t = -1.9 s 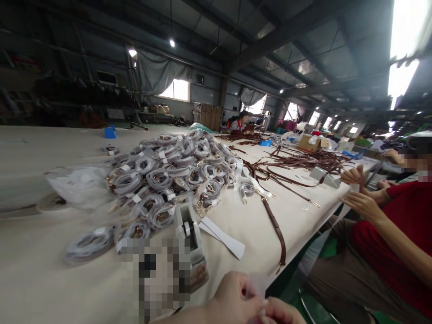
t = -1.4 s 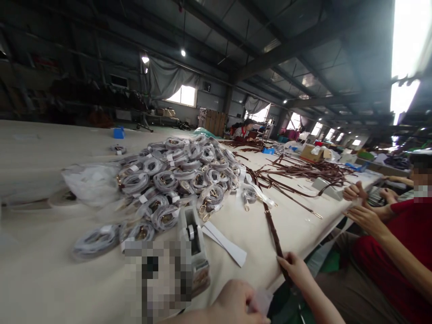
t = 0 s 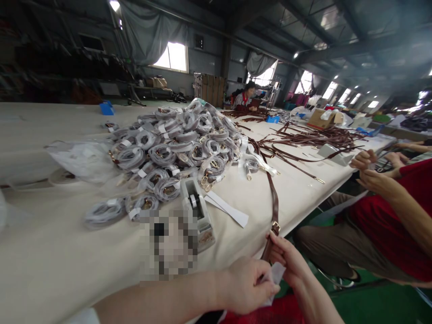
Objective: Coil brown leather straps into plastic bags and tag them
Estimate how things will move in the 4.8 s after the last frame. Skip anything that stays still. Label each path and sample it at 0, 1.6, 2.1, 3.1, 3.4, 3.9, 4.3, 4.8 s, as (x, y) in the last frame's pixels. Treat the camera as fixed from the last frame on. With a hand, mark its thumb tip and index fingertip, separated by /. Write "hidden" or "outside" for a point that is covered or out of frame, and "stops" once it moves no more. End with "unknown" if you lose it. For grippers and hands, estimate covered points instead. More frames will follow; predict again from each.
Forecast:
brown leather strap with gold clasps: (275, 205) (396, 233) (397, 241) (301, 224) (317, 225) (313, 229) (299, 239) (306, 237)
long clear plastic sleeve: (273, 278) (272, 284) (273, 296) (256, 299) (258, 296) (255, 299) (256, 298) (256, 294)
left hand: (277, 289)/(264, 291) (275, 304)/(257, 292) (283, 318)/(271, 303) (284, 291)/(271, 298) (285, 289)/(271, 298) (284, 291)/(268, 303) (284, 294)/(272, 305) (282, 286)/(271, 296)
right hand: (270, 234)/(267, 239) (422, 280)/(407, 268) (395, 275)/(383, 271) (293, 249)/(278, 248) (289, 265)/(276, 258) (308, 252)/(290, 249) (290, 259)/(275, 247) (309, 256)/(295, 254)

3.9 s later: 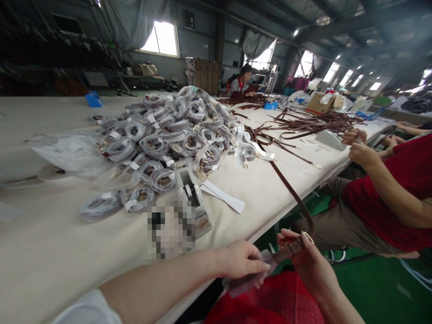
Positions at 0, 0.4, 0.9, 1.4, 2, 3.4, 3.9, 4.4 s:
brown leather strap with gold clasps: (304, 212) (290, 220) (296, 219) (289, 225) (282, 232) (287, 250) (324, 225) (403, 193)
long clear plastic sleeve: (250, 277) (250, 277) (250, 273) (251, 279) (251, 280) (269, 263) (298, 257) (334, 229)
left hand: (276, 269)/(262, 280) (276, 272)/(266, 282) (274, 265)/(265, 274) (276, 275)/(272, 273) (276, 270)/(268, 276) (266, 249)/(258, 264) (326, 184)/(312, 207) (368, 215)/(343, 227)
right hand: (301, 234)/(284, 232) (283, 241)/(269, 231) (302, 237)/(289, 236) (278, 255)/(276, 252) (273, 243)/(266, 241) (308, 212)/(287, 208) (349, 162)/(295, 174) outside/(421, 153)

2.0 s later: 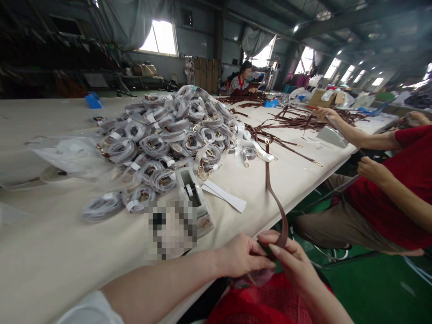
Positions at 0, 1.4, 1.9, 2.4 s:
brown leather strap with gold clasps: (284, 230) (290, 249) (328, 224) (411, 190)
long clear plastic sleeve: (254, 278) (271, 261) (301, 256) (338, 227)
left hand: (279, 268)/(271, 274) (268, 248)/(260, 262) (330, 181)/(315, 205) (374, 212)/(347, 225)
right hand: (276, 242)/(269, 239) (311, 210)/(290, 206) (355, 158)/(297, 172) outside

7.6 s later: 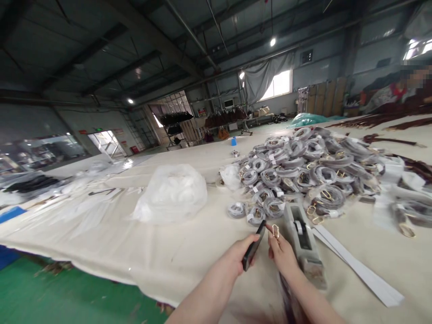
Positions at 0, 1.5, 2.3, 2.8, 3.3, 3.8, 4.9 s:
brown leather strap with gold clasps: (285, 288) (283, 293) (305, 282) (319, 309) outside outside outside
long clear plastic sleeve: (288, 302) (286, 303) (303, 322) outside outside outside outside
smartphone in patterned cream case: (254, 246) (257, 247) (276, 230) (279, 254) (276, 247) stops
left hand: (256, 235)/(257, 245) (255, 232)/(264, 245) (286, 247)/(272, 230) (277, 259)/(272, 247) (319, 272)/(324, 311) outside outside
right hand: (268, 233)/(264, 228) (266, 236)/(260, 238) (292, 272)/(282, 260) (305, 292)/(294, 291) (386, 300)/outside outside outside

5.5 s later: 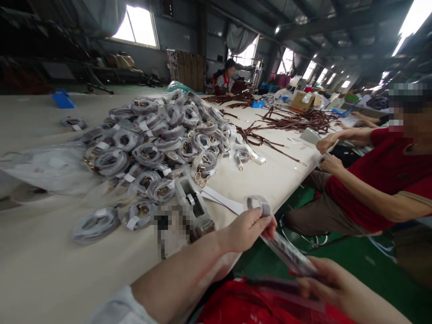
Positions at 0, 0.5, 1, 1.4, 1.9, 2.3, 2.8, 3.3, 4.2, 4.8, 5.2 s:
brown leather strap with gold clasps: (285, 250) (287, 267) (271, 237) (278, 243) (278, 240) (269, 241) (275, 252) (280, 237) (262, 221) (268, 226) (276, 239)
long clear plastic sleeve: (285, 250) (287, 267) (278, 236) (278, 243) (280, 238) (271, 244) (275, 252) (283, 240) (262, 221) (268, 226) (276, 239)
left hand: (275, 220)/(276, 233) (295, 278)/(279, 286) (275, 230)/(274, 246) (272, 221)/(275, 221) (281, 228)/(285, 249) (269, 228)/(268, 220) (277, 224)/(289, 256) (279, 243)/(272, 240) (248, 192)/(266, 219) (274, 243)/(269, 224) (288, 249)/(273, 252)
right hand: (299, 275)/(295, 278) (297, 269)/(283, 259) (282, 248)/(277, 242) (294, 266)/(280, 250) (273, 246)/(267, 234) unknown

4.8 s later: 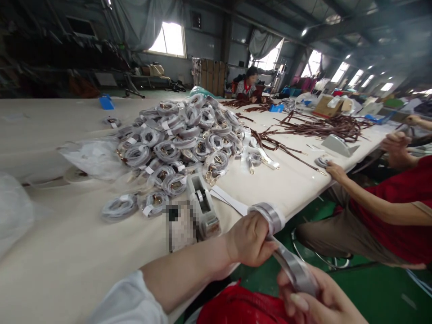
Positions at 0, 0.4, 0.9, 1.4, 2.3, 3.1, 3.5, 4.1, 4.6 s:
brown leather strap with gold clasps: (273, 230) (281, 246) (274, 251) (285, 291) (286, 286) outside outside (275, 314) (274, 294)
long clear plastic sleeve: (273, 230) (281, 246) (274, 251) (285, 291) (285, 290) outside outside (275, 314) (274, 294)
left hand: (278, 248)/(275, 229) (293, 258)/(277, 260) (267, 218)/(286, 252) (297, 293)/(289, 264) (314, 278)/(299, 268) (308, 297)/(295, 273) (296, 297)/(300, 297) (275, 288)/(278, 290) (270, 279)/(274, 281)
right hand: (296, 294)/(283, 281) (308, 254)/(302, 246) (285, 254)/(267, 245) (283, 288)/(286, 289) (347, 316)/outside (308, 318)/(307, 313) outside/(294, 323) (272, 313)/(275, 309) (262, 231)/(261, 231)

